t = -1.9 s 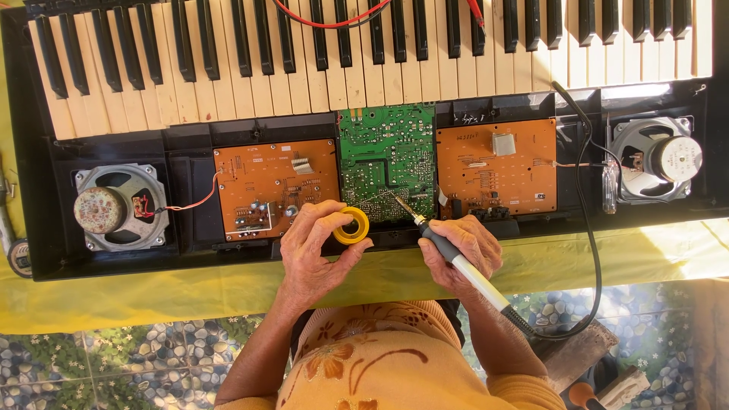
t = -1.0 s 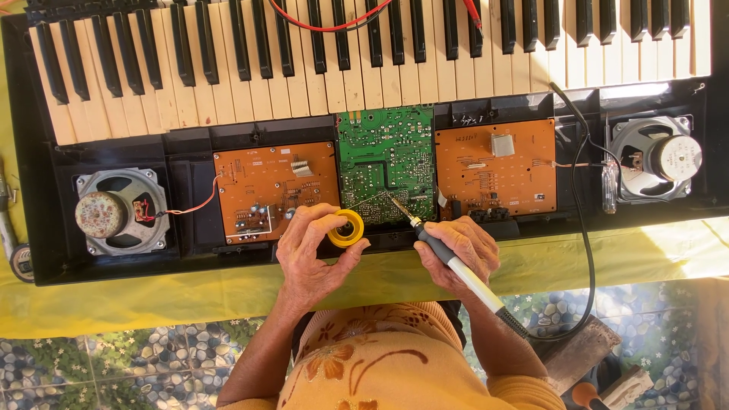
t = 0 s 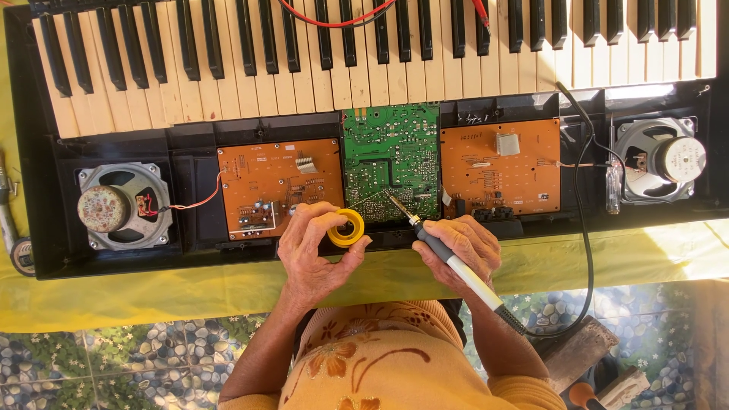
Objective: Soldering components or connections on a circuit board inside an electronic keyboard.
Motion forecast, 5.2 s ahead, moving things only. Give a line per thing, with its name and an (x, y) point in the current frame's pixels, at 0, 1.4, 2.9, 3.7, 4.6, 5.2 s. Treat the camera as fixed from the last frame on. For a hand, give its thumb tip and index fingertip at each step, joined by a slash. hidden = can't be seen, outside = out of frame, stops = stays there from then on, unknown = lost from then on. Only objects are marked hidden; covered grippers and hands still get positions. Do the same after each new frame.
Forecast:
yellow solder wire spool: (345, 228) (363, 222) stops
gray and white soldering iron: (452, 261) (472, 266) stops
left hand: (364, 232)/(345, 222) (383, 230)/(364, 212) (386, 229)/(367, 213) (386, 231)/(368, 216) stops
right hand: (418, 240)/(426, 226) (438, 238)/(449, 229) (436, 236)/(445, 228) stops

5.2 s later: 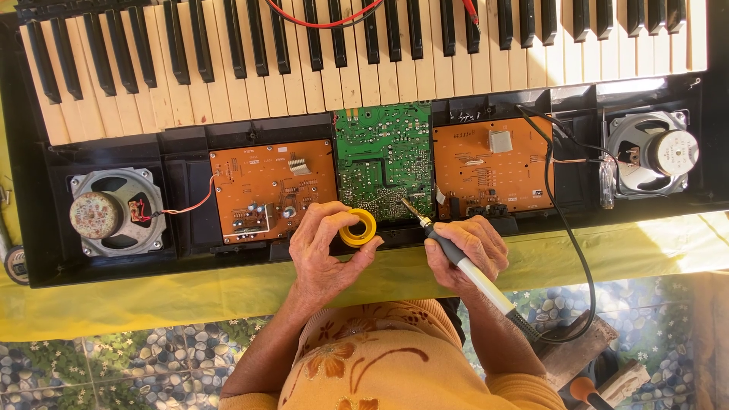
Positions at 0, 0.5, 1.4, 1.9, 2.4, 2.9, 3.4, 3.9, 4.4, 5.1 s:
yellow solder wire spool: (358, 228) (354, 229) (351, 231) (349, 231) (352, 232) (349, 231) (345, 230) (356, 225) (316, 221) outside
gray and white soldering iron: (464, 263) (459, 261) (449, 261) (447, 260) (449, 262) (456, 264) (468, 265) (456, 260) stops
left hand: (375, 233)/(358, 221) (374, 232)/(354, 224) (373, 233)/(350, 225) (372, 232)/(349, 226) (373, 235)/(350, 226) (366, 234)/(345, 226) (364, 236)/(345, 227) (372, 232)/(356, 228) (334, 232)/(314, 229) outside
right hand: (427, 238)/(435, 229) (423, 237)/(429, 228) (415, 238)/(419, 227) (413, 239)/(418, 228) (413, 241)/(418, 230) (417, 241)/(433, 231) (428, 243)/(446, 231) (417, 236)/(431, 226) (421, 235)/(436, 225) (431, 240)/(441, 225)

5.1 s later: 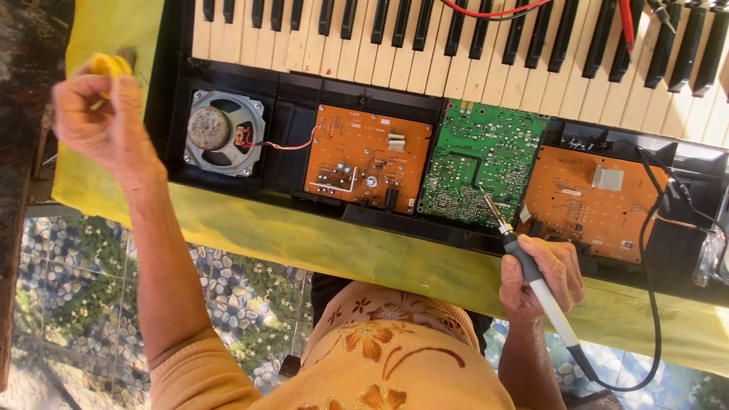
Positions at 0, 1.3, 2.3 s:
yellow solder wire spool: (109, 73) (212, 132) (212, 132)
gray and white soldering iron: (536, 282) (541, 288) (559, 274)
left hand: (120, 75)/(111, 86) (313, 172)/(294, 161) (554, 243)/(569, 247)
right hand: (511, 253)/(526, 242) (513, 257)/(534, 249) (563, 315)/(560, 298)

